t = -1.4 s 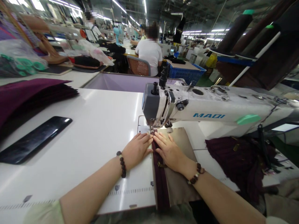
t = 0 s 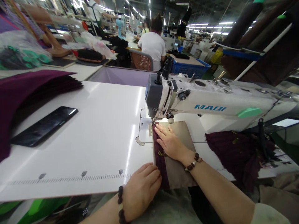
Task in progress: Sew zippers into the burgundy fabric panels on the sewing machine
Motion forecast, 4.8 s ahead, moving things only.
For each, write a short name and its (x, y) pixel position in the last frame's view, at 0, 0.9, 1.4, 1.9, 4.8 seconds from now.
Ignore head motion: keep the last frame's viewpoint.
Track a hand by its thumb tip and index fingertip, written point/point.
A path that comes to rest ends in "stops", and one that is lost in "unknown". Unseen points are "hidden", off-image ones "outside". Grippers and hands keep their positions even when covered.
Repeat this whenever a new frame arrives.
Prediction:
beige pocket lining with burgundy zipper: (172, 154) (166, 133) hidden hidden hidden
burgundy fabric panel with zipper slot: (23, 86) outside outside outside (152, 157)
left hand: (164, 183)/(165, 181) (6, 127)/outside outside (68, 105)/(70, 115) (151, 135)/(153, 128)

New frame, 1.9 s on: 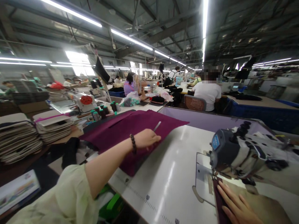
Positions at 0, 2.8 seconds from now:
burgundy fabric panel with zipper slot: (145, 132) outside
left hand: (158, 136)/(155, 141) (214, 190)/(215, 180)

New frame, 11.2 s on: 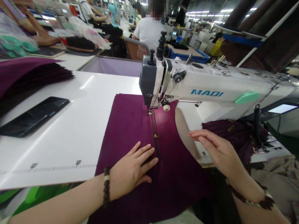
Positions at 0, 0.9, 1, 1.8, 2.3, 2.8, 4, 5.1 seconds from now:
beige pocket lining with burgundy zipper: (184, 131) (183, 132) (183, 130) (179, 121) (177, 115) stops
burgundy fabric panel with zipper slot: (157, 159) (153, 154) (153, 152) (148, 141) (146, 133) (145, 128) stops
left hand: (150, 179)/(158, 160) (151, 177)/(156, 161) (151, 176)/(156, 160) (150, 150)/(155, 141) (148, 138)/(153, 132) (147, 134)/(151, 128) (148, 149)/(152, 128) (150, 146)/(154, 130)
right hand: (196, 140)/(188, 138) (161, 148)/(153, 138) (161, 148)/(154, 137) (158, 132)/(153, 122) (156, 124)/(152, 115) (156, 121)/(152, 112) (154, 124)/(152, 111) (156, 121)/(151, 113)

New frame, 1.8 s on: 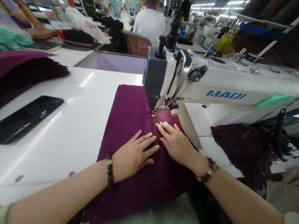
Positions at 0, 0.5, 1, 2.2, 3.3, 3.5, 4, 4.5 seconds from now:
beige pocket lining with burgundy zipper: (188, 126) (185, 119) stops
burgundy fabric panel with zipper slot: (152, 148) (149, 139) (149, 132) (149, 131) (149, 132) (149, 131) (149, 130) (148, 129)
left hand: (154, 159)/(159, 148) (151, 145)/(157, 137) (150, 140)/(155, 132) (152, 157)/(156, 133) (154, 154)/(159, 135) (154, 152)/(158, 135) stops
right hand: (162, 138)/(157, 126) (161, 128)/(156, 118) (160, 125)/(156, 114) (158, 128)/(156, 113) (160, 124)/(155, 115) stops

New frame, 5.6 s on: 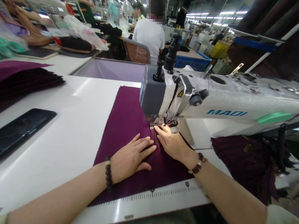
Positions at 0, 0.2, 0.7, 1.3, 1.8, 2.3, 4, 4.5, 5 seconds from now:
beige pocket lining with burgundy zipper: (185, 132) (185, 131) (184, 129) (184, 126) (184, 126) (183, 125) (186, 165) stops
burgundy fabric panel with zipper slot: (148, 144) (147, 143) (144, 135) (146, 130) (145, 129) (144, 127) (173, 133) (173, 134) (176, 132)
left hand: (151, 168)/(156, 148) (151, 167)/(156, 147) (151, 160)/(155, 142) (151, 148)/(155, 134) (150, 146)/(154, 133) (148, 145)/(153, 132) (152, 139)/(152, 139) (149, 142)/(153, 140) (148, 133)/(152, 133)
right hand: (159, 135)/(154, 127) (159, 135)/(154, 127) (158, 130)/(154, 128) (160, 126)/(157, 130) (160, 125)/(157, 129) unknown

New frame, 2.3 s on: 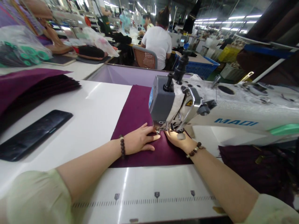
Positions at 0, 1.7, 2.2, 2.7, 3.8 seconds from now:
beige pocket lining with burgundy zipper: (190, 131) (192, 173) (192, 173) (192, 173) (192, 189)
burgundy fabric panel with zipper slot: (150, 131) (179, 139) (179, 140) (183, 138) (184, 143)
left hand: (154, 149)/(159, 137) (158, 143)/(158, 144) (155, 146)/(159, 144) (154, 137)/(158, 138) (155, 147)/(161, 148)

